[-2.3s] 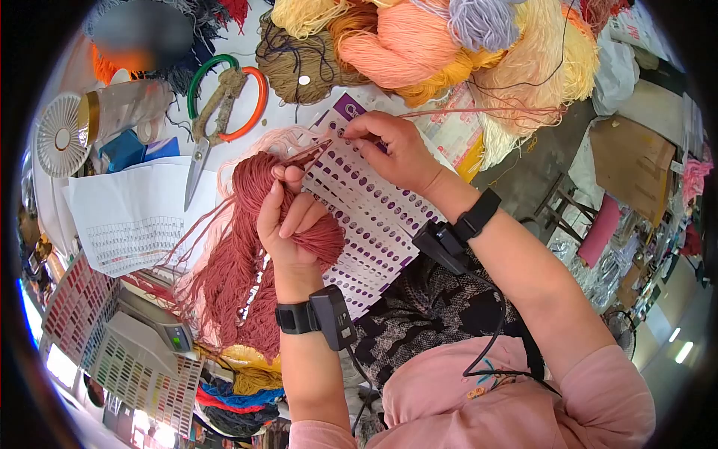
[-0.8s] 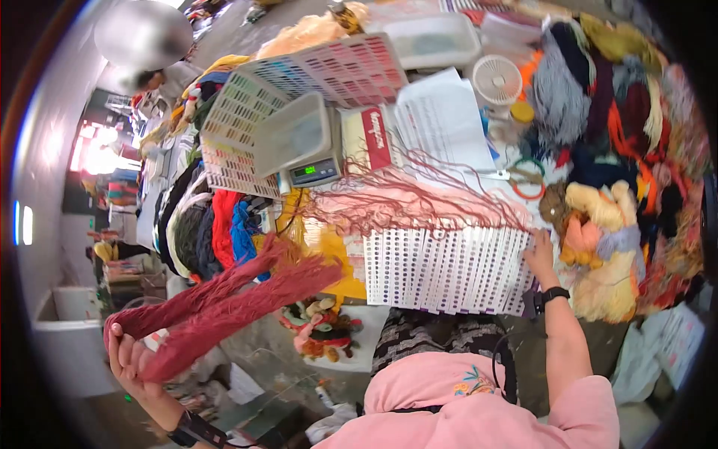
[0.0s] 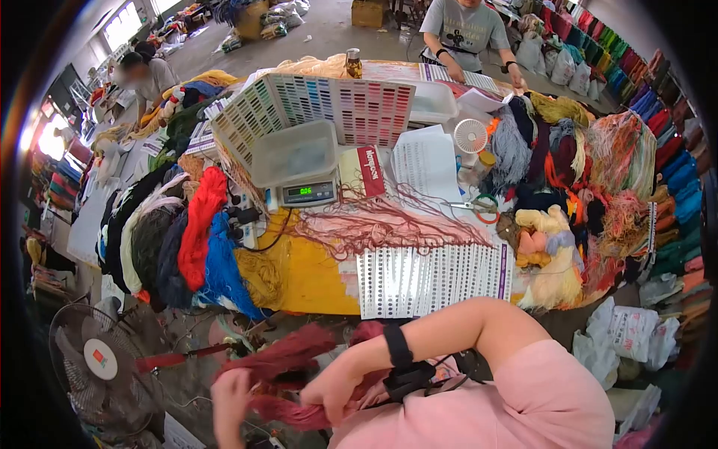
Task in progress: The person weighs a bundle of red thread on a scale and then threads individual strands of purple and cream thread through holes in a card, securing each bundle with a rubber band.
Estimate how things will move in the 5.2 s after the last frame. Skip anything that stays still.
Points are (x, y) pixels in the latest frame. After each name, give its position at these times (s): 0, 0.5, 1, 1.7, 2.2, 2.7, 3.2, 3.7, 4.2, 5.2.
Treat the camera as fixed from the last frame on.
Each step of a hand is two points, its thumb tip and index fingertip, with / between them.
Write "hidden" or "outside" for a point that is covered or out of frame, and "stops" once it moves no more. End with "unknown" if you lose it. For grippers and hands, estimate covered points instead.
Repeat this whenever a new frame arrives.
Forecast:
dark red thread bundle: (286, 370) (280, 405) (295, 397) (265, 425) (247, 425) (210, 402) hidden hidden hidden hidden
lavender thread bundle: (560, 241) (560, 241) (560, 241) (560, 241) (560, 241) (560, 241) (560, 241) (560, 241) (560, 243) (367, 333)
left hand: (244, 375)/(246, 374) (201, 396)/(222, 362) (280, 394)/(289, 381) outside outside (227, 416)/(221, 415) (297, 349)/(299, 349) (373, 317)/(370, 314) (399, 325)/(393, 319) (366, 342)/(370, 311)
right hand: (341, 419)/(335, 417) (335, 424)/(317, 422) (330, 397)/(306, 398) (316, 363)/(296, 362) (335, 332)/(325, 320) (359, 325)/(355, 315) (446, 321)/(445, 314) (544, 283)/(544, 279) (559, 247)/(560, 244) (376, 346)/(374, 331)

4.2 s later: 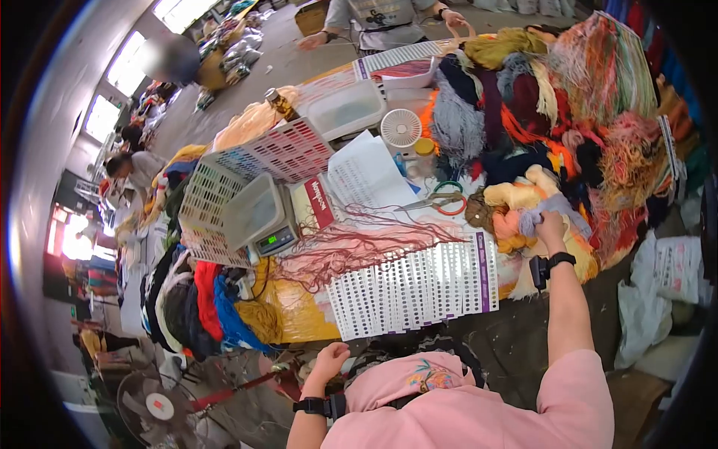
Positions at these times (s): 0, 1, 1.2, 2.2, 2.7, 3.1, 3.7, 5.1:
lavender thread bundle: (547, 213) (293, 371) (282, 369) (209, 350) (202, 322) (183, 327) (214, 344) (247, 341)
left hand: (348, 353)/(346, 347) (270, 381)/(271, 358) (257, 388)/(266, 372) (164, 335)/(167, 325) (150, 325)/(159, 316) (136, 327)/(140, 326) (122, 340)/(125, 350) (210, 328)/(223, 325)
right hand: (540, 223)/(543, 218) (278, 385)/(281, 373) (265, 388)/(267, 381) (233, 369)/(239, 368) (223, 343)/(224, 340) (200, 350)/(203, 350) (321, 328)/(323, 337) (184, 347)/(194, 350)

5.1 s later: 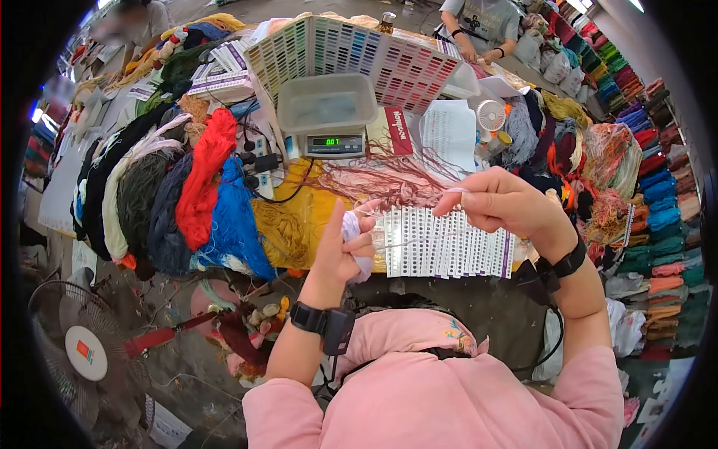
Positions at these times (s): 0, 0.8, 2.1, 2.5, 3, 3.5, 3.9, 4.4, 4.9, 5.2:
lavender thread bundle: (355, 241) (334, 230) (301, 258) (371, 221) (369, 194) (327, 224) (351, 214) (369, 214) (367, 215) (379, 211)
white and purple punched thread card: (393, 245) (393, 245) (393, 245) (393, 245) (393, 245) (393, 245) (393, 245) (390, 234) (393, 229) (396, 230)
left hand: (347, 200)/(379, 201) (360, 215)/(370, 212) (250, 232)/(266, 224) (389, 215)/(392, 221) (378, 186)/(380, 195) (293, 168)/(303, 166) (351, 208)/(358, 211) (385, 214)/(384, 215) (380, 213)/(380, 212) (396, 212)/(395, 213)
right hand: (462, 198)/(440, 213) (490, 218)/(479, 228) (538, 214)/(535, 210) (411, 219)/(412, 215) (402, 224)/(405, 217) (407, 223)/(409, 215) (433, 216)/(434, 211) (397, 217)/(399, 206) stops

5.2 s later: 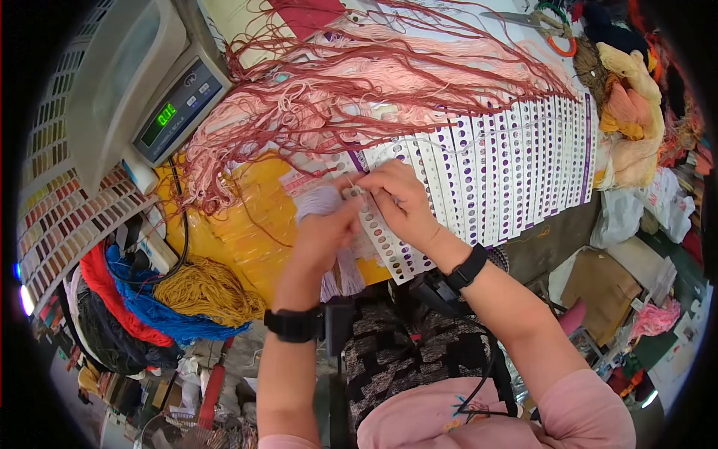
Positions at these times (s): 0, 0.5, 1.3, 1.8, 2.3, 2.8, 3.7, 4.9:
lavender thread bundle: (320, 213) (255, 305) (301, 285) (263, 324) (324, 211) (332, 236) (219, 299) (268, 302)
white and purple punched thread card: (377, 230) (400, 235) stops
left hand: (359, 200)/(360, 187) (199, 325)/(210, 305) (300, 257)/(320, 249) (224, 287)/(233, 274) (366, 183)/(368, 189) (324, 188)/(340, 164) (118, 297)/(122, 287) (186, 298)/(186, 299)
right hand: (372, 200)/(363, 183) (358, 211)/(353, 185) (347, 263)/(343, 268) (543, 149)/(539, 144) (389, 187)/(388, 165) (393, 190)/(384, 177) (374, 193)/(384, 165) (563, 178)/(553, 161)

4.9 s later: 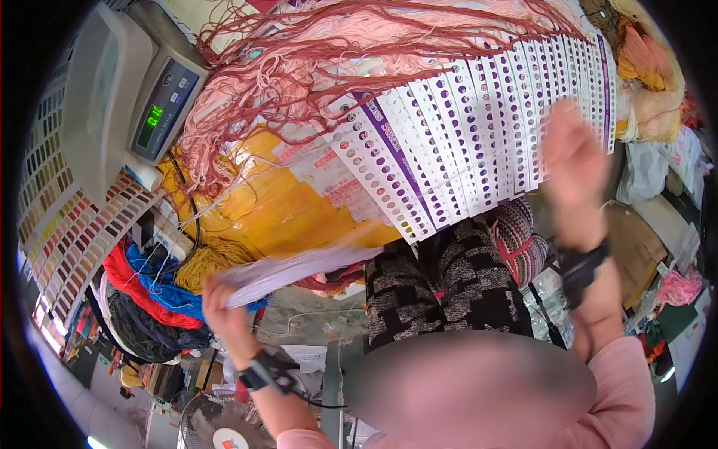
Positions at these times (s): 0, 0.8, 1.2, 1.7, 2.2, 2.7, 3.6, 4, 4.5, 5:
lavender thread bundle: (280, 273) (345, 155) (355, 176) (232, 267) (152, 446) (308, 184) (271, 184) (302, 149) (306, 147) (314, 145)
left hand: (202, 281)/(202, 282) (385, 133)/(385, 140) (348, 128)/(359, 122) (112, 301)/(109, 279) unknown
right hand: (577, 124)/(564, 105) (408, 130)/(403, 109) (403, 137)/(399, 116) (398, 140)/(393, 106) (404, 148)/(392, 113) (452, 179)/(443, 183) (536, 72)/(535, 66) (441, 108)/(442, 90) (427, 122)/(425, 94) (439, 116)/(433, 96)

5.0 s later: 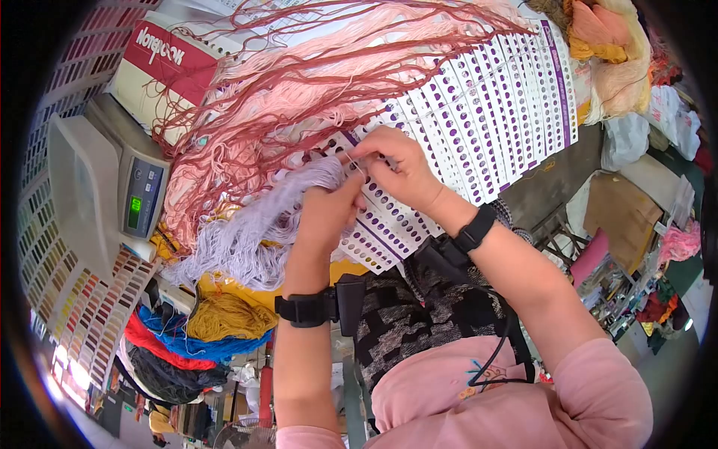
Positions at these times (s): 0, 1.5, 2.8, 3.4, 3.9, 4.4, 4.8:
lavender thread bundle: (264, 224) (226, 259) (278, 197) (220, 256) (284, 220) (211, 269) (279, 181)
left hand: (352, 178)/(351, 160) (198, 310)/(187, 305) (351, 158)/(363, 140) (185, 284)/(197, 259) (297, 193)/(340, 173) (173, 305)/(170, 302) (385, 134)/(382, 137)
right hand: (368, 170)/(357, 154) (593, 101)/(582, 90) (384, 154)/(378, 145) (374, 164)/(363, 132) (349, 209)/(342, 211) (621, 89)/(616, 76) (407, 135)/(407, 126)

